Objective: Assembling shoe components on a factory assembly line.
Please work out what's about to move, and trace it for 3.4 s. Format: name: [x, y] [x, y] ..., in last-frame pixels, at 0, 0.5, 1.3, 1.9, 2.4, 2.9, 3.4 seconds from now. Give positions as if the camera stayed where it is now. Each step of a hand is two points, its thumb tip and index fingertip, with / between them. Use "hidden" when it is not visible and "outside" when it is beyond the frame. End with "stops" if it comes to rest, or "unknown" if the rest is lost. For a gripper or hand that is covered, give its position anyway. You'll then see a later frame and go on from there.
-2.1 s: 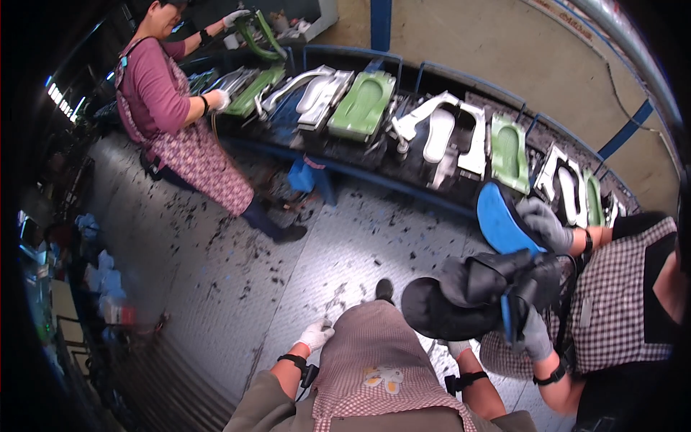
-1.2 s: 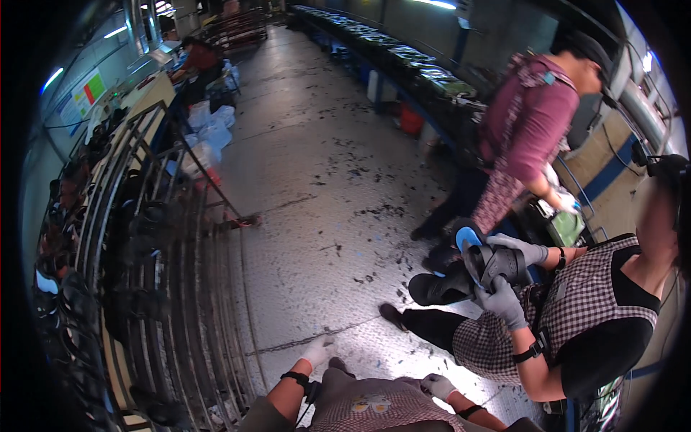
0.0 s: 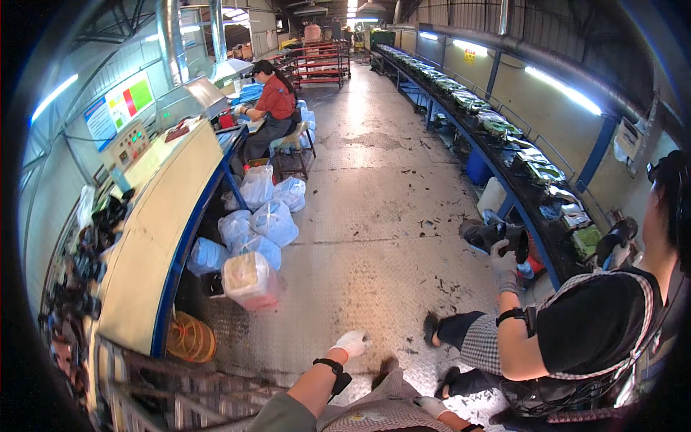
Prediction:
left hand: [370, 341]/[364, 338] [298, 318]/[299, 314] [328, 171]/[325, 174] [344, 107]/[344, 108] [349, 109]/[350, 110] [424, 80]/[426, 82] [457, 89]/[460, 95]
right hand: [416, 405]/[416, 403] [396, 281]/[393, 284] [400, 160]/[403, 166] [396, 144]/[397, 148] [415, 100]/[416, 104] [458, 93]/[457, 97] [458, 80]/[462, 83]

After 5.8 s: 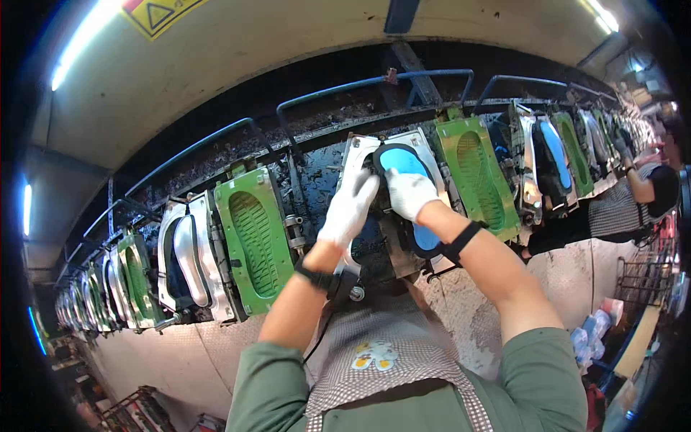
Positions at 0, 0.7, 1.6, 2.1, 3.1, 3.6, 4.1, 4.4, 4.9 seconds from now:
black shoe upper with blue insole: [410, 197] [417, 193] [416, 196] [399, 191] [414, 195] [410, 200] [412, 199] [414, 198] [384, 205]
hinged silver mold frame with lever: [391, 205] [409, 200] [408, 203] [408, 203] [408, 203] [408, 203] [402, 209] [400, 209] [384, 208]
left hand: [373, 188]/[367, 177] [422, 259]/[377, 239] [433, 260]/[427, 238] [413, 246]/[417, 222] [429, 256]/[428, 239] [430, 261]/[434, 245] [426, 252]/[448, 239] [428, 239]/[442, 214] [315, 237]/[313, 232]
right hand: [391, 186]/[395, 181] [398, 177]/[402, 152] [416, 211]/[418, 197] [391, 178]/[398, 150] [417, 206]/[424, 206] [387, 167]/[388, 159] [427, 307]/[422, 311] [452, 298]/[449, 286] [531, 214]/[530, 204]

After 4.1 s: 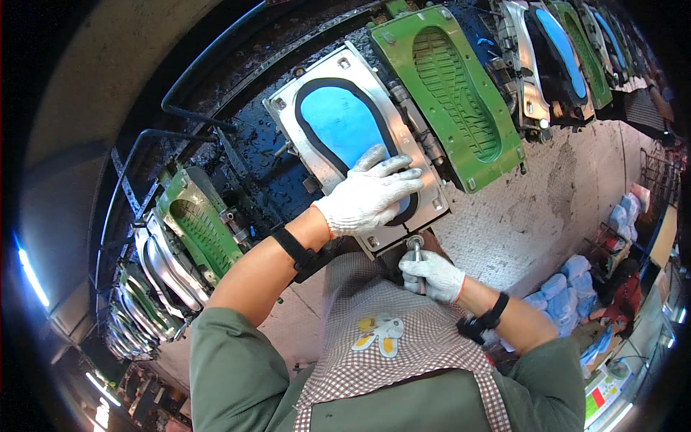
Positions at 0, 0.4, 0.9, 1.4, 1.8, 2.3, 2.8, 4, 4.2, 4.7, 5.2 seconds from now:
black shoe upper with blue insole: [354, 146] [349, 151] [326, 163] stops
black shoe upper with blue insole: [557, 56] [557, 56] [557, 56] [552, 51] [566, 57] [571, 58] [574, 61] [563, 53] stops
hinged silver mold frame with lever: [356, 151] [351, 155] [335, 161] stops
left hand: [389, 207]/[415, 185] [384, 197]/[396, 160] [276, 206]/[273, 200] [520, 157]/[508, 127] [554, 124]/[522, 110] [550, 101]/[558, 73] [562, 76]/[557, 82] [570, 108]/[576, 89] [565, 106]/[569, 85] [476, 78]/[484, 82] [488, 113]/[480, 113]
right hand: [408, 267]/[405, 270] [437, 253]/[433, 235] [527, 136]/[525, 123] [526, 34]/[521, 37] [539, 34]/[529, 32] [572, 105]/[567, 82] [564, 74]/[560, 74] [577, 151]/[571, 156] [581, 149]/[579, 149] [587, 143]/[583, 134] [614, 105]/[611, 99]

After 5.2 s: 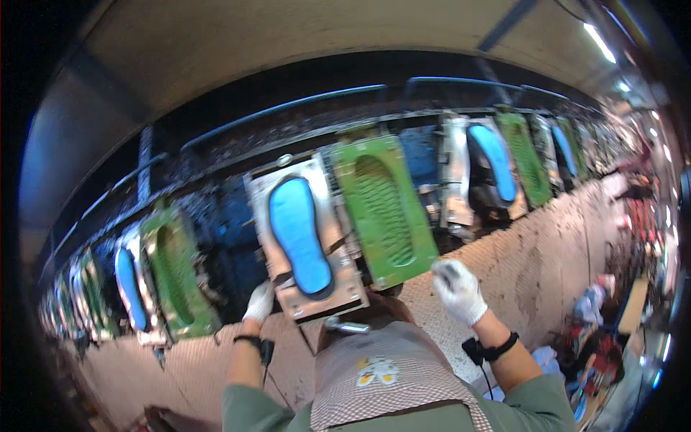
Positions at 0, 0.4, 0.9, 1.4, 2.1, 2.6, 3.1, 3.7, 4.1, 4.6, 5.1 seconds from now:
black shoe upper with blue insole: [491, 162] [492, 155] [496, 165] [504, 168] [511, 166] stops
hinged silver mold frame with lever: [475, 171] [475, 171] [484, 172] [496, 176] [498, 175] [498, 175] [479, 182] [479, 185] [507, 175] stops
left hand: [267, 278]/[271, 276] [391, 276]/[384, 256] [488, 227]/[463, 217] [501, 215]/[492, 188] [510, 206]/[507, 198] [514, 220]/[516, 208] [508, 212]/[519, 201] [448, 159]/[440, 154] [431, 217]/[428, 223] [417, 201]/[409, 198] [552, 180]/[539, 168]
right hand: [437, 279]/[438, 269] [483, 160]/[484, 150] [482, 149]/[479, 150] [503, 185]/[499, 165] [512, 192]/[513, 194] [479, 149]/[477, 144] [517, 251]/[513, 257] [522, 244]/[520, 240] [519, 186]/[516, 183] [570, 190]/[568, 185] [555, 145]/[553, 143]

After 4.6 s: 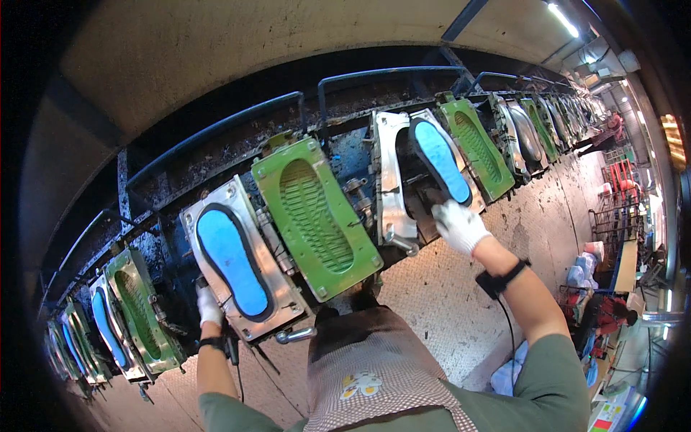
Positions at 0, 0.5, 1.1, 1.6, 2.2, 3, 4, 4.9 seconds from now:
black shoe upper with blue insole: [441, 162] [447, 162] [458, 161] [458, 157] [456, 159] [462, 163] stops
hinged silver mold frame with lever: [419, 175] [425, 172] [439, 174] [442, 172] [442, 172] [431, 189] [450, 177] [479, 162]
left hand: [215, 275]/[217, 270] [405, 220]/[374, 206] [460, 219]/[421, 208] [459, 195]/[455, 192] [475, 220]/[475, 208] [473, 216]/[481, 196] [385, 220]/[375, 214] [441, 166]/[433, 146]
right hand: [447, 229]/[444, 221] [425, 153]/[426, 151] [441, 170]/[438, 150] [459, 182]/[462, 184] [431, 152]/[431, 141] [489, 260]/[491, 255] [502, 234]/[497, 221] [524, 239]/[520, 235]

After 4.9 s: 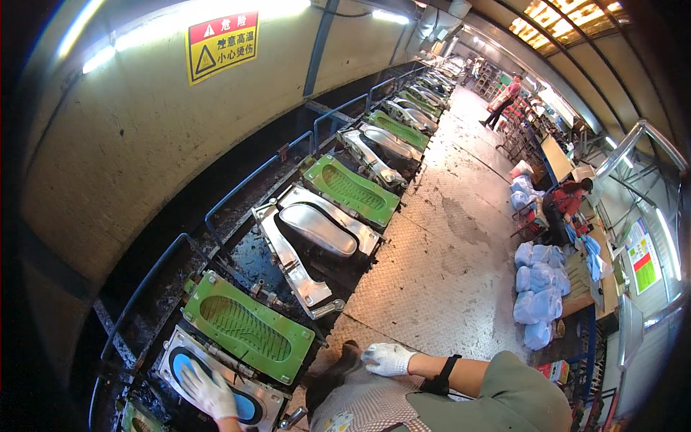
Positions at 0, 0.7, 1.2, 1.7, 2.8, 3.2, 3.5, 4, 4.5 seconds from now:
left hand: [211, 375]/[190, 364] [239, 405]/[216, 402] [359, 292]/[335, 281] [312, 242]/[287, 250] [302, 250]/[282, 260] [300, 250]/[281, 260] [288, 260]/[274, 269] [296, 249]/[279, 260] [312, 238]/[286, 249]
right hand: [368, 369]/[365, 360] [416, 330]/[412, 328] [448, 306]/[448, 307] [446, 295]/[444, 297] [455, 256]/[455, 259] [453, 237]/[451, 240] [459, 225]/[459, 229] [464, 242]/[463, 246] [466, 290]/[466, 294]

